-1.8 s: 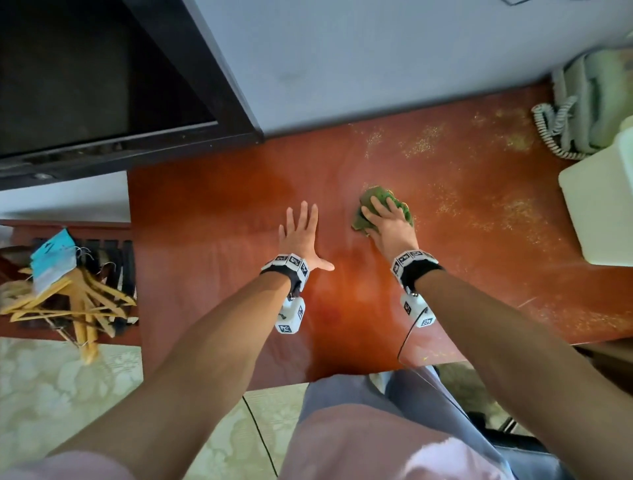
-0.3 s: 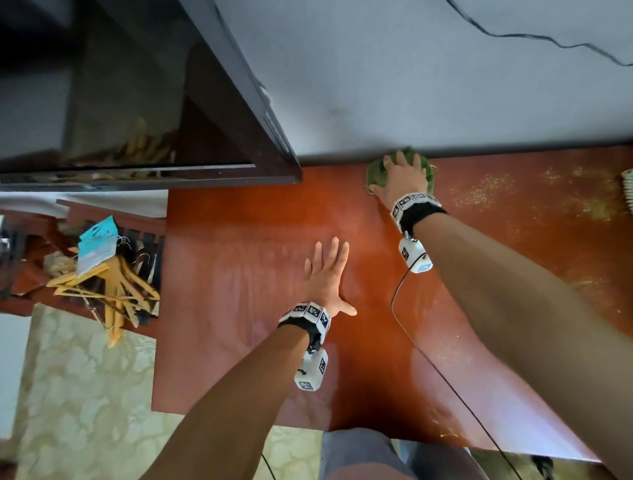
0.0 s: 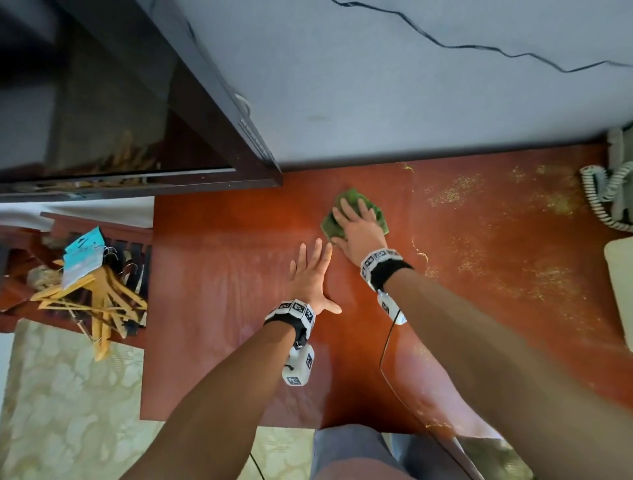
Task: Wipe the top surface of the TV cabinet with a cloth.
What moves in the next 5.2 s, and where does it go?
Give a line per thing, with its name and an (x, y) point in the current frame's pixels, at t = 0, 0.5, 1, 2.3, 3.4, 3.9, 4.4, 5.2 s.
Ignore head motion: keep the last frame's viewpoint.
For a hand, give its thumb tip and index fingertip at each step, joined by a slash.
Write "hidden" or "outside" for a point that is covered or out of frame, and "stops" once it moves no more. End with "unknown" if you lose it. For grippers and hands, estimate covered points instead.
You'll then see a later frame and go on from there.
green cloth: (355, 215) (377, 314) (379, 390) (438, 427) (433, 389) (429, 280) (428, 310) (397, 166)
left hand: (341, 312)/(327, 245) (340, 322)/(317, 260) (334, 414)/(305, 351) (373, 442)/(341, 370) (379, 403)/(342, 335) (379, 348)/(356, 276) (360, 306)/(345, 234) (359, 300)/(340, 232)
right hand: (334, 238)/(335, 209) (359, 339)/(352, 304) (365, 417)/(350, 385) (452, 445)/(416, 440) (433, 405)/(402, 389) (422, 294)/(402, 272) (420, 328)/(397, 306) (384, 181)/(371, 167)

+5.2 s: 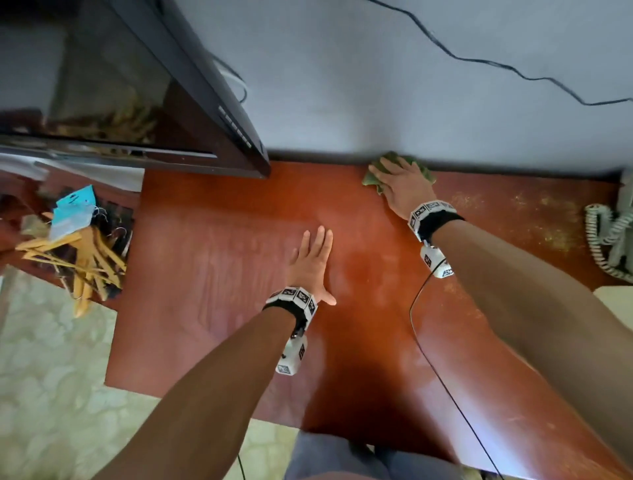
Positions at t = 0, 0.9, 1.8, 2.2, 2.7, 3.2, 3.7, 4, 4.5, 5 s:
green cloth: (398, 173) (450, 184) (374, 344) (366, 400) (405, 435) (499, 451) (399, 439) (437, 456) (626, 476) outside
left hand: (335, 304)/(327, 232) (335, 304)/(328, 231) (327, 359)/(339, 279) (317, 419)/(319, 334) (345, 467)/(341, 380) (344, 457)/(356, 374) (335, 451)/(359, 375) (359, 439)/(360, 372) (445, 452)/(474, 412) (420, 448)/(438, 396)
right hand: (381, 186)/(371, 170) (438, 194)/(434, 168) (367, 366)/(344, 335) (365, 414)/(338, 389) (408, 453)/(377, 424) (511, 479)/(470, 434) (393, 463)/(369, 434) (437, 473)/(407, 444) outside/(607, 458) outside/(613, 473)

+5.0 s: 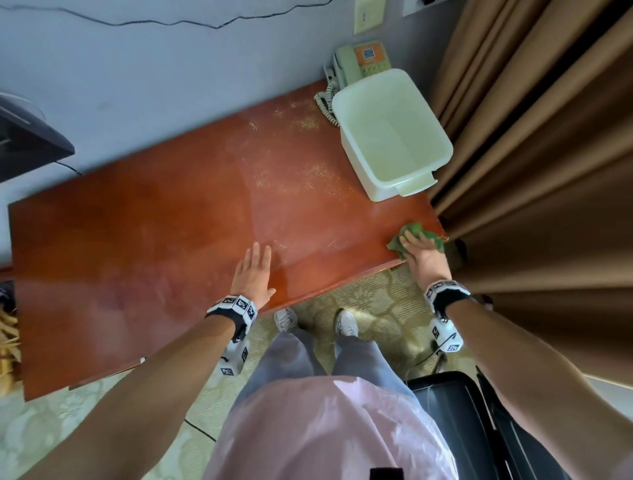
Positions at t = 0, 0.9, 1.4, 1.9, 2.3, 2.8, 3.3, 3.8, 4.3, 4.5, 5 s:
green cloth: (414, 241) (262, 294) (257, 246) (261, 251) (251, 193) (226, 125) (226, 132) (240, 215) (289, 268) (299, 246) (276, 178)
left hand: (275, 289)/(265, 245) (236, 339)/(190, 312) (231, 310)/(197, 273) (218, 256)/(194, 203) (213, 224)/(186, 175) (214, 222)/(188, 174) (214, 222)/(188, 172) (216, 241)/(195, 189) (244, 260)/(229, 209) (248, 253)/(230, 203) (246, 223)/(219, 178)
right hand: (407, 255)/(402, 239) (270, 306)/(240, 307) (260, 261)/(240, 251) (265, 268)/(243, 250) (253, 208)/(234, 190) (223, 139)/(210, 127) (221, 146)/(211, 137) (241, 229)/(224, 223) (314, 287)/(291, 283) (310, 267)/(285, 255) (278, 190)/(258, 181)

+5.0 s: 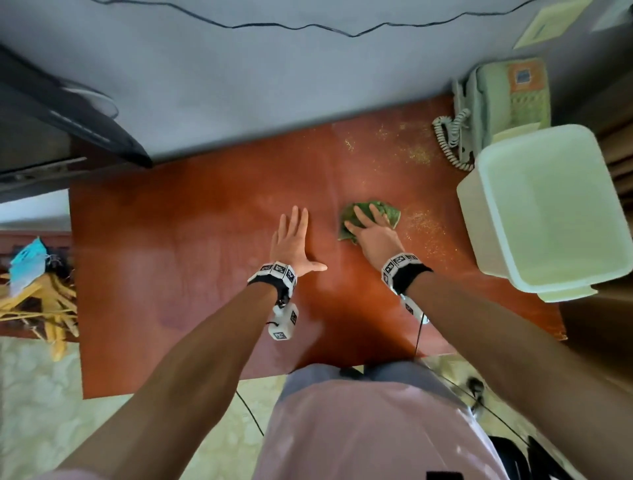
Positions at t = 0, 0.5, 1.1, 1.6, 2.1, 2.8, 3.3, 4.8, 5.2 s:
green cloth: (369, 221) (343, 139) (325, 126) (334, 165) (350, 248) (390, 332) (436, 327) (423, 326) (421, 313)
left hand: (327, 270)/(303, 210) (325, 247)/(298, 190) (325, 247)/(298, 190) (325, 246)/(297, 190) (326, 276)/(300, 215) (330, 345)/(330, 276) (327, 342)/(324, 274) (350, 323)/(348, 252) (344, 300)/(329, 230)
right hand: (369, 236)/(346, 219) (335, 155)/(325, 143) (316, 141)/(308, 128) (334, 187)/(319, 173) (353, 269)/(331, 254) (392, 354)/(369, 333) (423, 345)/(416, 319) (401, 351)/(401, 327) (403, 339)/(398, 317)

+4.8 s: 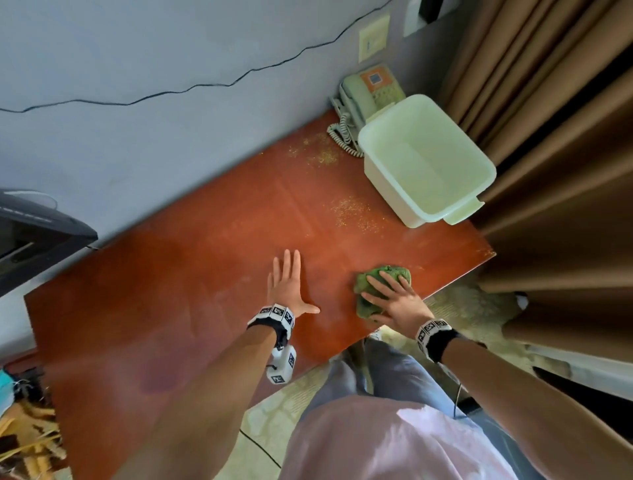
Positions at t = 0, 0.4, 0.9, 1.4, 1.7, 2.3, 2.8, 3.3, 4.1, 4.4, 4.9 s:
green cloth: (382, 290) (376, 280) (311, 236) (264, 158) (257, 173) (341, 263) (427, 258) (429, 264) (461, 234) (411, 255) (380, 252)
left hand: (319, 312)/(294, 251) (307, 294)/(272, 239) (285, 272)/(242, 226) (274, 254)/(239, 212) (273, 255)/(238, 212) (305, 276)/(274, 220) (316, 283)/(291, 223) (331, 294)/(300, 236) (346, 303)/(318, 247) (342, 297)/(318, 245) (318, 281)/(279, 235)
right hand: (370, 318)/(367, 300) (368, 307)/(360, 293) (305, 258)/(293, 241) (254, 179)/(247, 160) (254, 195)/(242, 182) (351, 297)/(335, 282) (415, 278)/(407, 263) (432, 283)/(412, 262) (453, 245)/(444, 228) (400, 273)/(391, 252) (375, 272)/(359, 255)

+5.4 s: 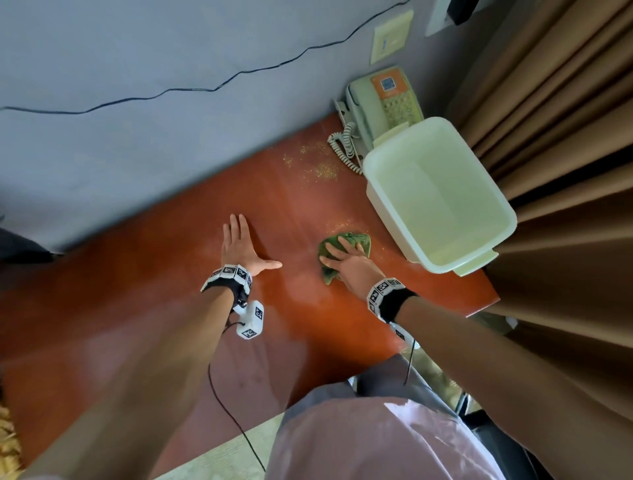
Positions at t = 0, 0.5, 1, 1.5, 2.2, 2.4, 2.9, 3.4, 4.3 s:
green cloth: (344, 254) (275, 164) (269, 171) (350, 288) (363, 239) (341, 211) (284, 147) (287, 181) (318, 153)
left hand: (282, 264)/(238, 216) (276, 252)/(236, 199) (275, 252)/(235, 200) (284, 263)/(249, 204) (281, 268)/(246, 210) stops
right hand: (339, 271)/(320, 255) (267, 183)/(252, 169) (265, 191)/(251, 178) (357, 313)/(333, 298) (352, 259)/(341, 238) (331, 230)/(318, 209) (277, 165)/(268, 152) (287, 200)/(265, 179) (302, 164)/(306, 146)

